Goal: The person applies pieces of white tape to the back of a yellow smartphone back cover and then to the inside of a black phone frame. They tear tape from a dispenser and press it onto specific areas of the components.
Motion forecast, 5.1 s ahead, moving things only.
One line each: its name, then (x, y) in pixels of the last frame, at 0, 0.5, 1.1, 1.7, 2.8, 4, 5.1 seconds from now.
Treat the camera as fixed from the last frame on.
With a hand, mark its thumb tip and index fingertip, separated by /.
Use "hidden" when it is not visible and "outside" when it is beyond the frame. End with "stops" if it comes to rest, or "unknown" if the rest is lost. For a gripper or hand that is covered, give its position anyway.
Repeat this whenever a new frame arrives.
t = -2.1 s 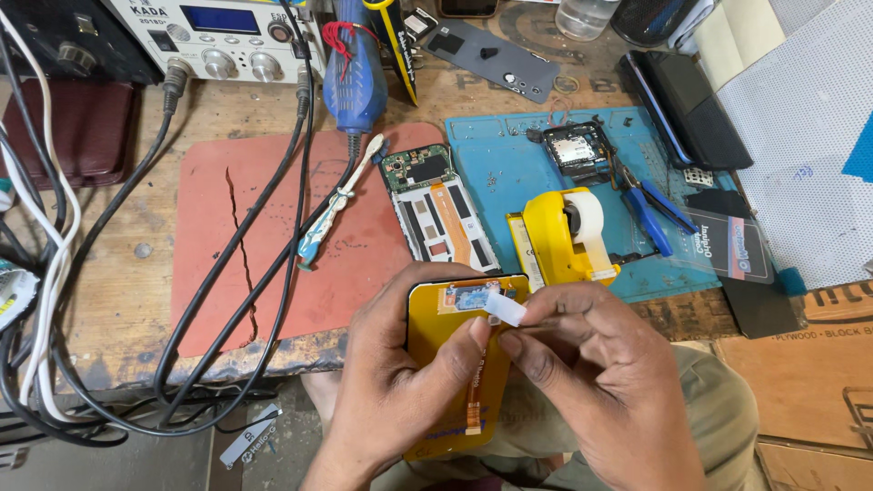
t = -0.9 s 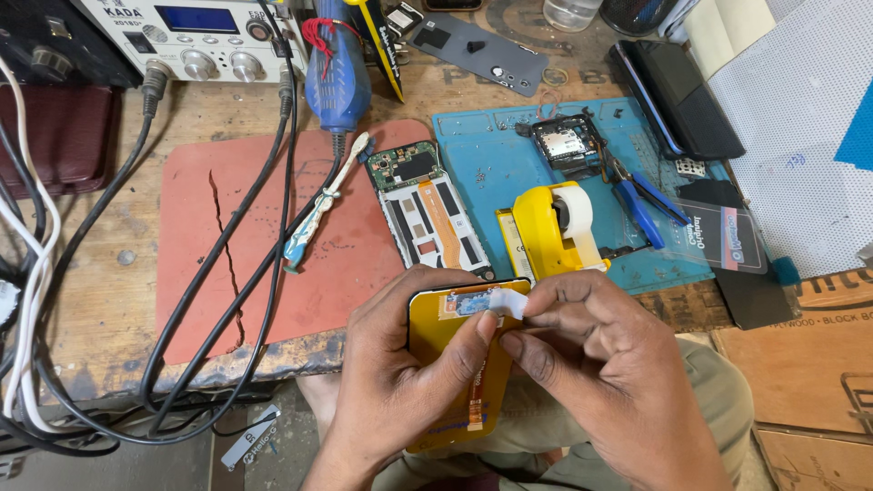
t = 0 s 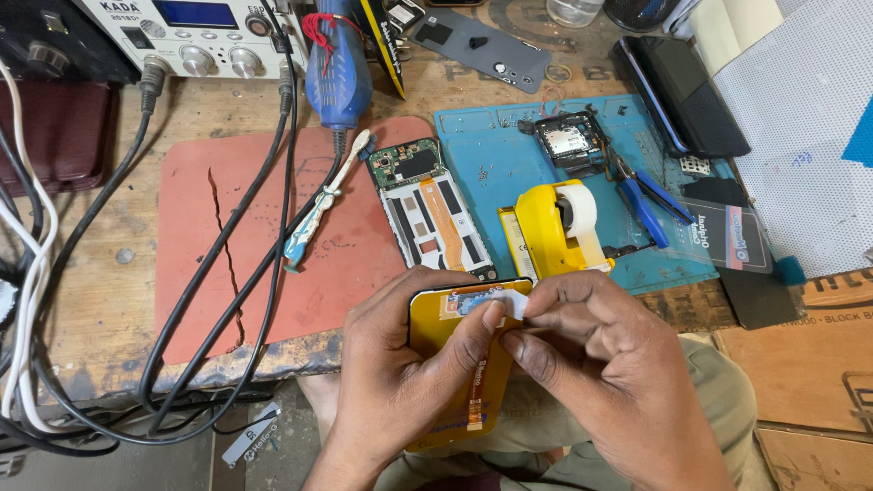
yellow phone back panel: (457, 366) (457, 367) (468, 379) (458, 385) (397, 245) stops
left hand: (491, 316)/(474, 289) (469, 314)/(464, 294) (463, 320)/(472, 303) (451, 315)/(466, 309) (398, 243)/(402, 205) (490, 269)/(464, 166) (569, 290)/(571, 172)
right hand: (523, 346)/(528, 307) (511, 351)/(533, 272) (516, 317)/(513, 300) (520, 345)/(510, 307) (644, 268)/(638, 254) (608, 247)/(595, 256) (610, 304)/(611, 317)

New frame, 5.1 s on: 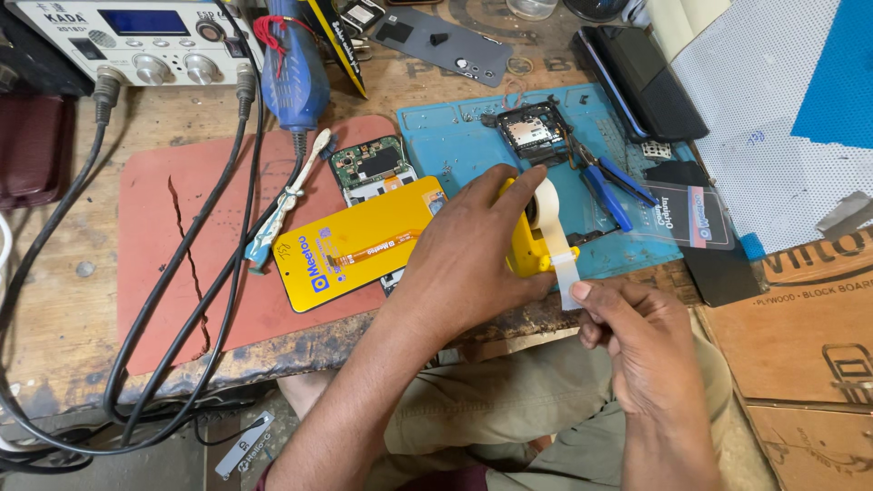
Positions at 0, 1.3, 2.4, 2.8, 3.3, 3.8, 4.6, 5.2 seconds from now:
yellow phone back panel: (360, 244) (360, 244) (360, 244) (360, 244) (387, 235) (386, 229) (323, 196) (324, 201)
long white tape strip: (567, 282) (545, 303) (507, 334) (509, 345) (559, 325) (535, 303) (386, 122) (314, 101)
left hand: (543, 279)/(537, 162) (564, 267)/(532, 165) (485, 327)/(480, 310) (477, 339)/(470, 311) (413, 308)/(380, 192) (396, 273)/(378, 167) (390, 210)/(271, 170) (274, 137)/(250, 89)
right hand: (586, 291)/(588, 303) (560, 307)/(551, 304) (601, 367)/(566, 321) (539, 366)/(534, 325) (593, 351)/(594, 336) (567, 320)/(561, 296) (437, 137)/(465, 81) (363, 94)/(400, 16)

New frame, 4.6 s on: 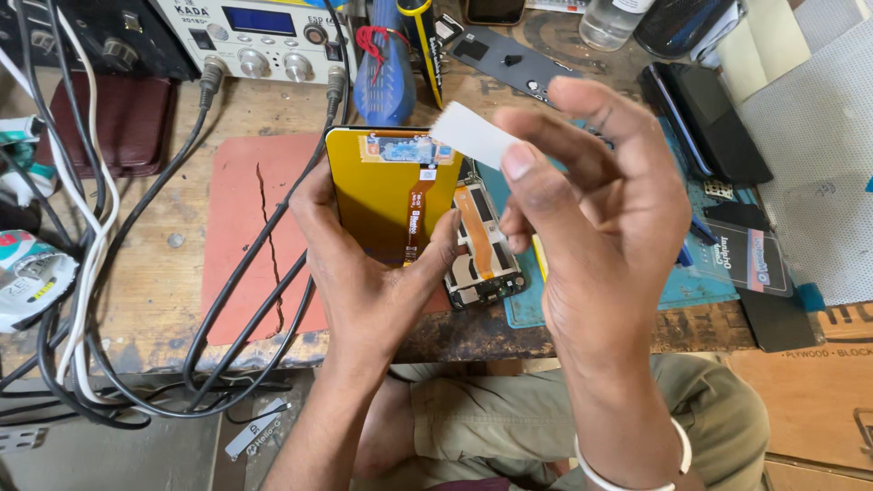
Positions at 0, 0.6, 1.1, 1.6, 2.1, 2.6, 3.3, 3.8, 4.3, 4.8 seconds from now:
yellow phone back panel: (393, 198) (407, 203) (411, 207) stops
long white tape strip: (475, 136) (416, 110) (420, 115) (423, 125) stops
left hand: (450, 218)/(348, 168) (375, 139)/(356, 93) (384, 130)/(379, 124) (383, 140)/(378, 137) (385, 136)/(380, 130) stops
right hand: (525, 155)/(555, 106) (464, 109)/(509, 41) (467, 120)/(522, 55) (470, 124)/(520, 50) (470, 115)/(521, 46) (480, 118)/(530, 51) (496, 126)/(550, 22) (466, 120)/outside (468, 115)/outside (470, 117)/outside

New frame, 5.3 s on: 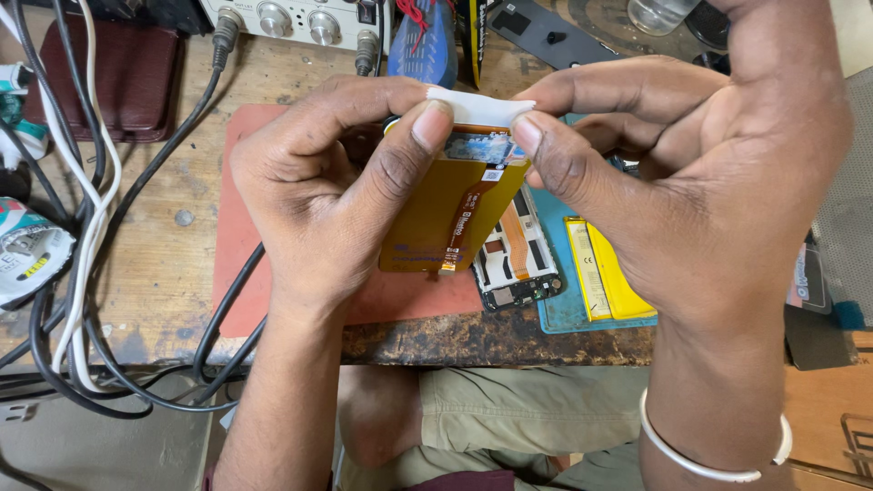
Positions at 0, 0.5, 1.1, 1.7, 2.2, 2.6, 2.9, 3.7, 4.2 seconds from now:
long white tape strip: (480, 108) (475, 118) (482, 110) (476, 124) (481, 135) (480, 143) (480, 147) (499, 149) (471, 151)
left hand: (432, 123)/(422, 111) (426, 140)/(439, 109) (446, 160)/(436, 115) (443, 179)/(440, 113) (446, 178)/(460, 104) (450, 181)/(470, 108) (450, 179)/(467, 118) (439, 183)/(464, 159) (462, 211)/(413, 183)
right hand: (533, 107)/outside (525, 113)/outside (546, 107)/outside (521, 146)/(596, 5) (515, 155)/(553, 41) (516, 158)/(553, 48) (522, 164)/(551, 59) (556, 164)/(564, 57) (497, 159)/(551, 57)

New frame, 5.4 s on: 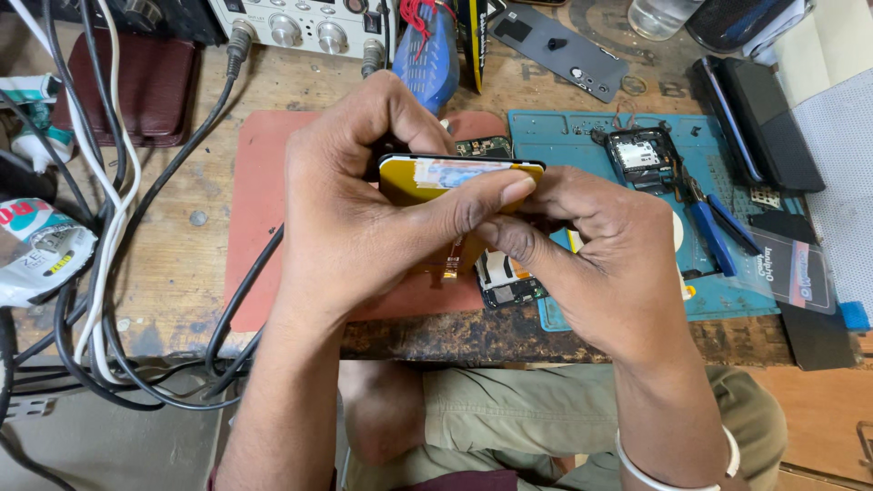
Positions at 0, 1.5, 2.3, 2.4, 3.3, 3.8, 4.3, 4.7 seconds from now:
yellow phone back panel: (443, 205) (270, 175) (266, 182) stops
black phone frame: (502, 259) (502, 259) (516, 217) (534, 233) (505, 281) (500, 284) (492, 284) (473, 282)
left hand: (492, 189)/(427, 182) (265, 165)/(248, 118) (380, 179)/(371, 134) (371, 167)/(417, 145) (380, 223)/(524, 197) (378, 215)/(522, 190) (383, 207)/(512, 179) (370, 210)/(488, 184)
right hand: (491, 233)/(494, 207) (590, 254)/(610, 212) (550, 274)/(564, 224) (616, 273)/(531, 238) (610, 326)/(535, 281) (612, 339)/(513, 295) (590, 327)/(535, 303) (574, 347)/(537, 318)

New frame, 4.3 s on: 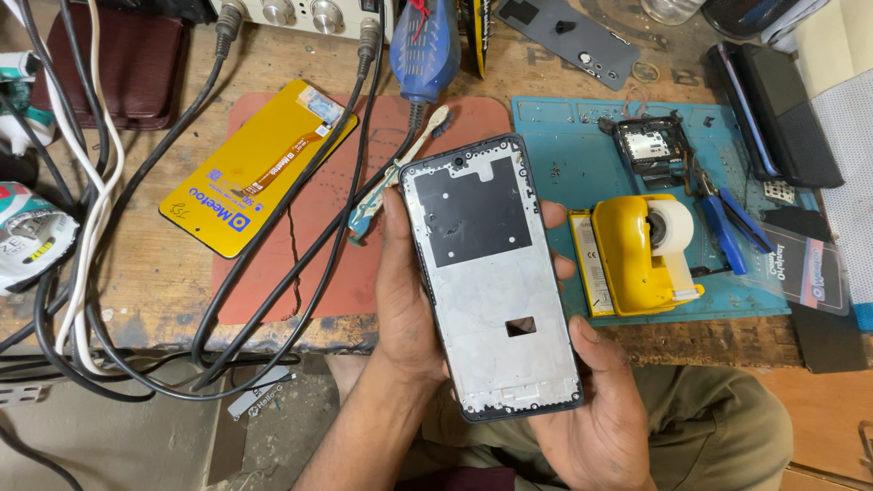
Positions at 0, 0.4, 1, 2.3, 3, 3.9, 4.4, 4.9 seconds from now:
black phone frame: (491, 278) (472, 276) (462, 277) (479, 245) stops
small white tape piece: hidden hidden hidden hidden hidden (644, 316) (625, 339) (485, 304)
left hand: (379, 196)/(514, 169) (367, 199)/(489, 174) (351, 207)/(475, 183) (603, 358)/(606, 267) (633, 314)/(675, 201) (627, 308)/(663, 201) (520, 302)/(552, 229) (449, 373)/(449, 338)
right hand: (591, 323)/(536, 297) (575, 343)/(537, 313) (575, 403)/(598, 348) (696, 336)/(691, 327) (685, 277)/(685, 288) (662, 316)/(648, 311) (647, 353)/(640, 339) (568, 292)/(499, 313)

